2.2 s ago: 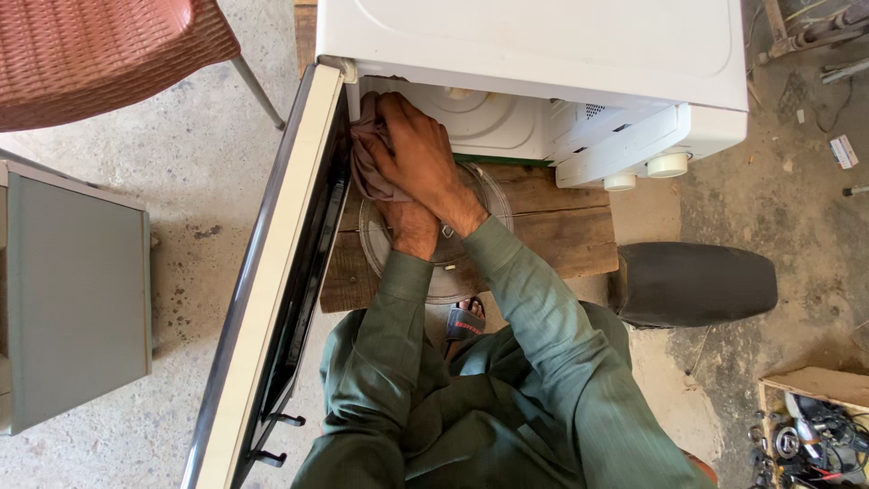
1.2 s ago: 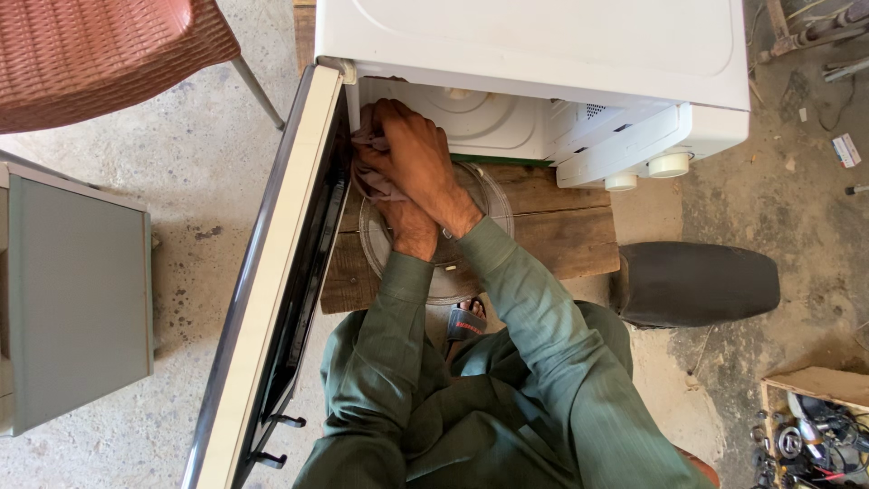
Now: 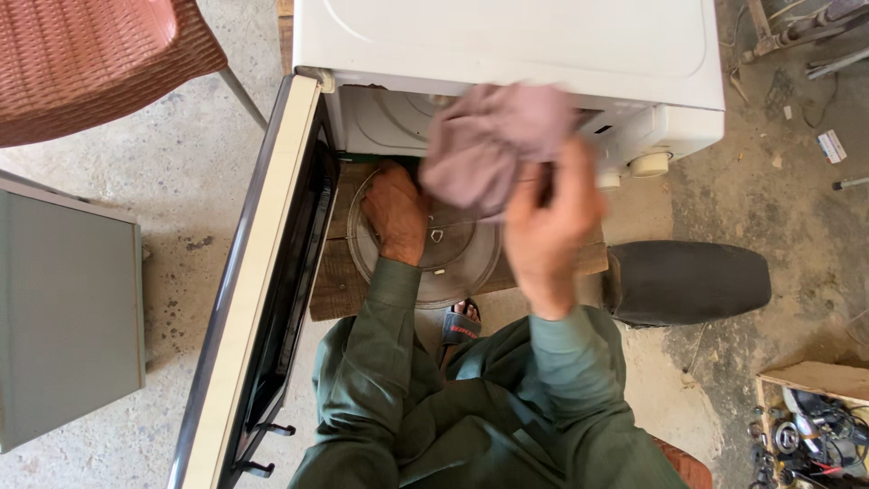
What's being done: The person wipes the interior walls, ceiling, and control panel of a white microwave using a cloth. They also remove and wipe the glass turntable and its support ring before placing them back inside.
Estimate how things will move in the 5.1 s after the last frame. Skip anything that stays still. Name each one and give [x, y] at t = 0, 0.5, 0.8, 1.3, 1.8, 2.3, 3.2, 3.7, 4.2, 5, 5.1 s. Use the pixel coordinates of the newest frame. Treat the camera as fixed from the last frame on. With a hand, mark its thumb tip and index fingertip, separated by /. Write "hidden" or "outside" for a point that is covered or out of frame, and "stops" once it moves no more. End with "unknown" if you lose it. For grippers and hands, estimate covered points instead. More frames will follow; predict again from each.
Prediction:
mauve cleaning cloth: [494, 144] [580, 103] [491, 78] [390, 62] [375, 48] [437, 58] [639, 123] [659, 130] [634, 185] [582, 189] [583, 186]
left hand: [429, 162]/[402, 173] [427, 166]/[403, 182] [426, 167]/[406, 186] [418, 180]/[405, 188] [424, 176]/[406, 184] [424, 175]/[400, 183] [424, 168]/[394, 181] [426, 168]/[394, 179] [425, 167]/[392, 180] [443, 168]/[421, 177] [452, 167]/[432, 176]
right hand: [533, 149]/[547, 135] [579, 105]/[588, 75] [461, 98]/[487, 61] [384, 87]/[373, 46] [354, 80]/[334, 30] [418, 98]/[428, 49] [673, 100]/[684, 82] [697, 120]/[729, 95] [640, 164]/[642, 156] [561, 202]/[621, 173] [554, 202]/[629, 182]

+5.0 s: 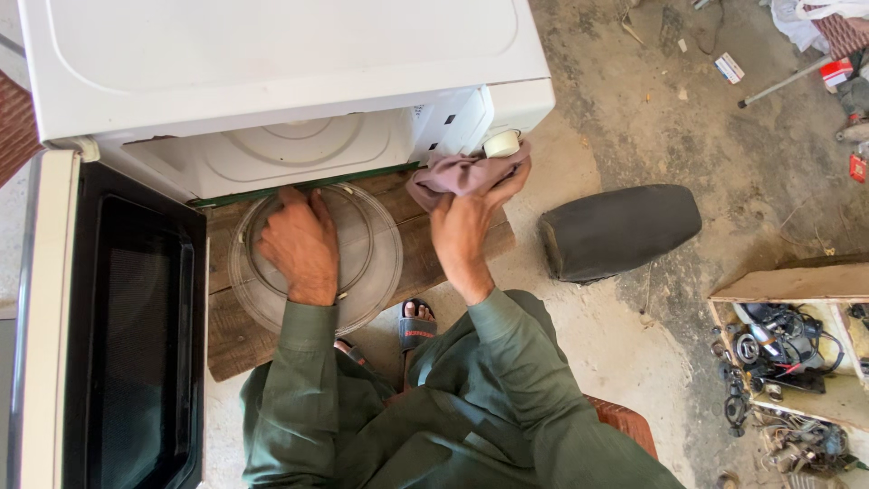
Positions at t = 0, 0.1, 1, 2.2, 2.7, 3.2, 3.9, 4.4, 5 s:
mauve cleaning cloth: [464, 177] [462, 173] [377, 207] [427, 152] [409, 166] [391, 182] [365, 188] [355, 155] [442, 121]
left hand: [316, 189]/[297, 204] [323, 187]/[306, 200] [357, 186]/[361, 177] [375, 200]/[372, 189] [376, 201]/[371, 189] [377, 197]/[368, 186] [363, 183]/[342, 159] [357, 174]/[325, 143] [459, 111]/[419, 94]
right hand: [451, 193]/[494, 153] [442, 196]/[501, 160] [374, 211]/[380, 170] [420, 163]/[424, 157] [413, 192]/[405, 167] [400, 200]/[394, 180] [404, 195]/[391, 198] [500, 167]/[528, 151] [514, 158]/[534, 131]

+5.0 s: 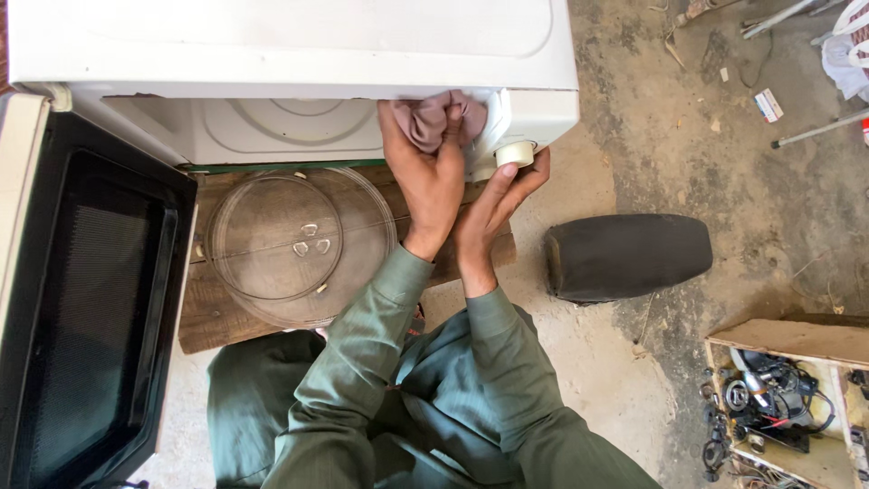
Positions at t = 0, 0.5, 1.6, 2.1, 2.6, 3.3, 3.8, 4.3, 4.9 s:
mauve cleaning cloth: [439, 120] [424, 132] [431, 123] [426, 122] [420, 114] [423, 133] [426, 123] [413, 130] [426, 118]
left hand: [458, 111]/[416, 87] [442, 143]/[388, 106] [457, 126]/[409, 99] [457, 115]/[408, 91] [443, 97]/[382, 76] [448, 141]/[406, 112] [440, 130]/[415, 97] [433, 141]/[380, 100] [446, 102]/[416, 89]

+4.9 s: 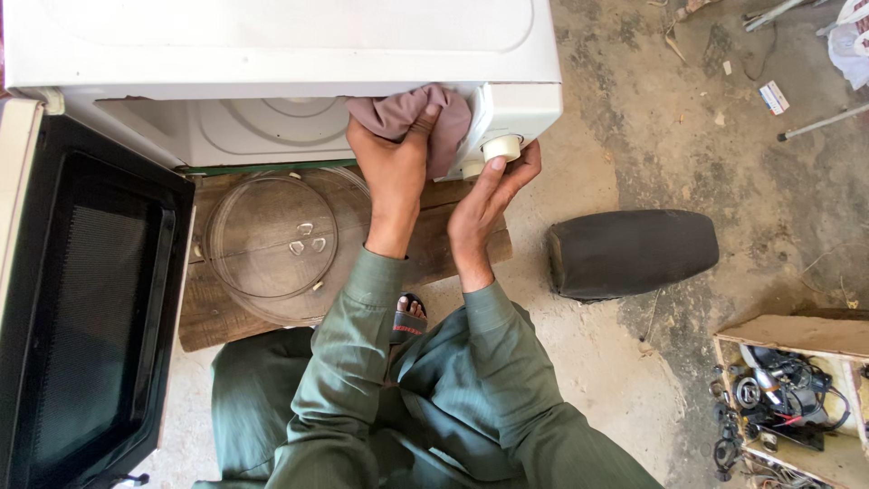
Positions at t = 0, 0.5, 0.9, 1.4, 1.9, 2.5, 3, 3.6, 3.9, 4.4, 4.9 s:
mauve cleaning cloth: [414, 120] [414, 127] [412, 119] [413, 140] [361, 177] [371, 147] [324, 167] [339, 134] [344, 132] [265, 134] [200, 133]
left hand: [434, 103]/[404, 91] [429, 108]/[399, 90] [439, 110]/[402, 102] [427, 142]/[403, 120] [394, 157]/[382, 148] [389, 152]/[384, 136] [333, 180]/[317, 131] [297, 179]/[307, 169] [281, 180]/[283, 168] [258, 171]/[290, 170] [204, 178]/[286, 173]
right hand: [500, 162]/[528, 136] [499, 162]/[528, 136] [498, 160]/[527, 133] [500, 160]/[530, 133] [498, 161]/[529, 133] [495, 161]/[527, 134] [333, 219]/[350, 173] [349, 175]/[333, 141] [355, 175]/[329, 144] [287, 181]/[249, 123] [210, 144]/[186, 121]

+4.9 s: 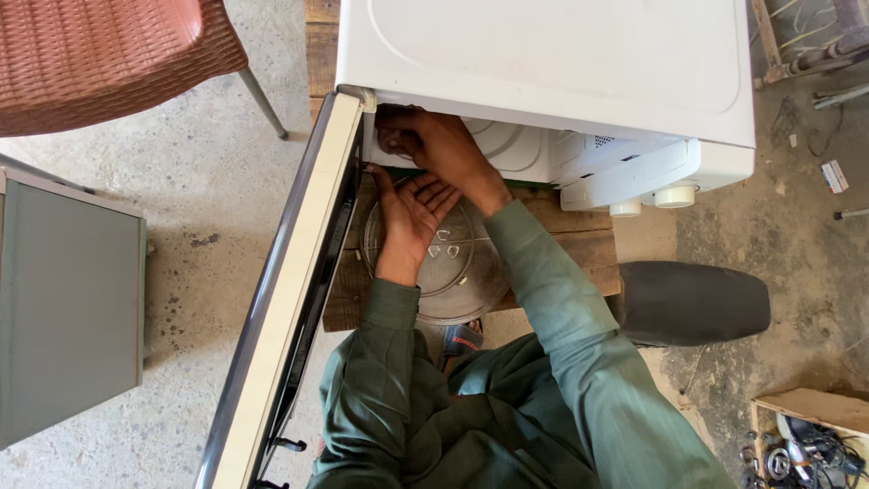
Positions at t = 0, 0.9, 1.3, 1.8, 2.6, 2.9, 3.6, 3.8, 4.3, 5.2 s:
mauve cleaning cloth: [394, 132] [474, 143] [441, 139] hidden hidden [391, 132] [384, 149] [383, 159] stops
left hand: [370, 169]/[436, 176] [370, 166]/[436, 177] [369, 167]/[435, 177] [368, 168]/[435, 178] [369, 169]/[435, 178] [373, 168]/[437, 174] [383, 164]/[427, 146] [384, 165]/[427, 149] [383, 168]/[420, 156] [388, 173]/[421, 163]
right hand: [400, 143]/[384, 118] [467, 161]/[456, 141] [433, 156]/[427, 134] [396, 114]/[395, 107] [395, 126]/[395, 111] [393, 135]/[386, 112] [381, 133]/[392, 119] [375, 151]/[390, 136] [381, 156]/[384, 130] [389, 138]/[385, 117]

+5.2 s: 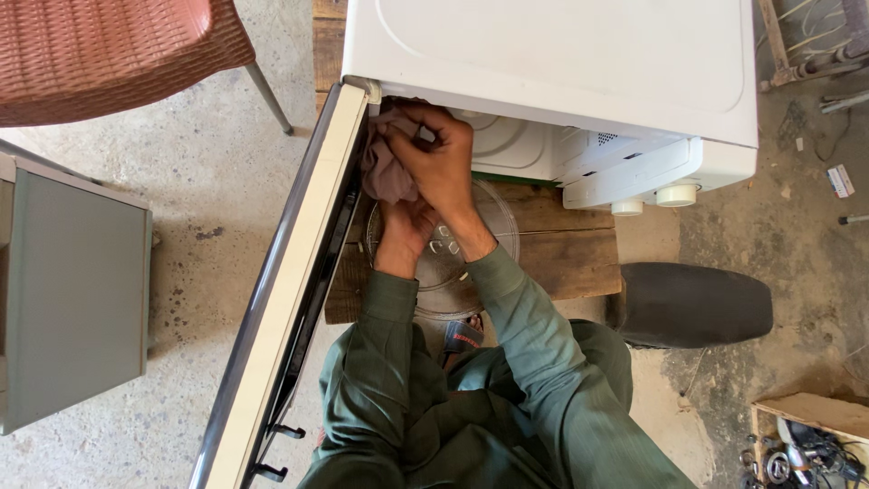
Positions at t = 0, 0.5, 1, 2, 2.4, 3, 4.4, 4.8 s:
mauve cleaning cloth: [388, 155] [388, 159] [389, 154] [388, 163] [390, 154] [393, 134] hidden hidden
left hand: [389, 168]/[422, 159] [390, 165]/[422, 155] [385, 163]/[420, 150] [386, 164]/[418, 150] [384, 167]/[426, 160] [374, 161]/[435, 166] [367, 160]/[439, 173] [369, 159]/[439, 172]
right hand: [391, 132]/[387, 110] [392, 135]/[391, 109] [394, 133]/[398, 106] [391, 144]/[392, 116] [394, 137]/[389, 110] [407, 144]/[385, 122] [514, 131]/[515, 111] [469, 104]/[460, 85]

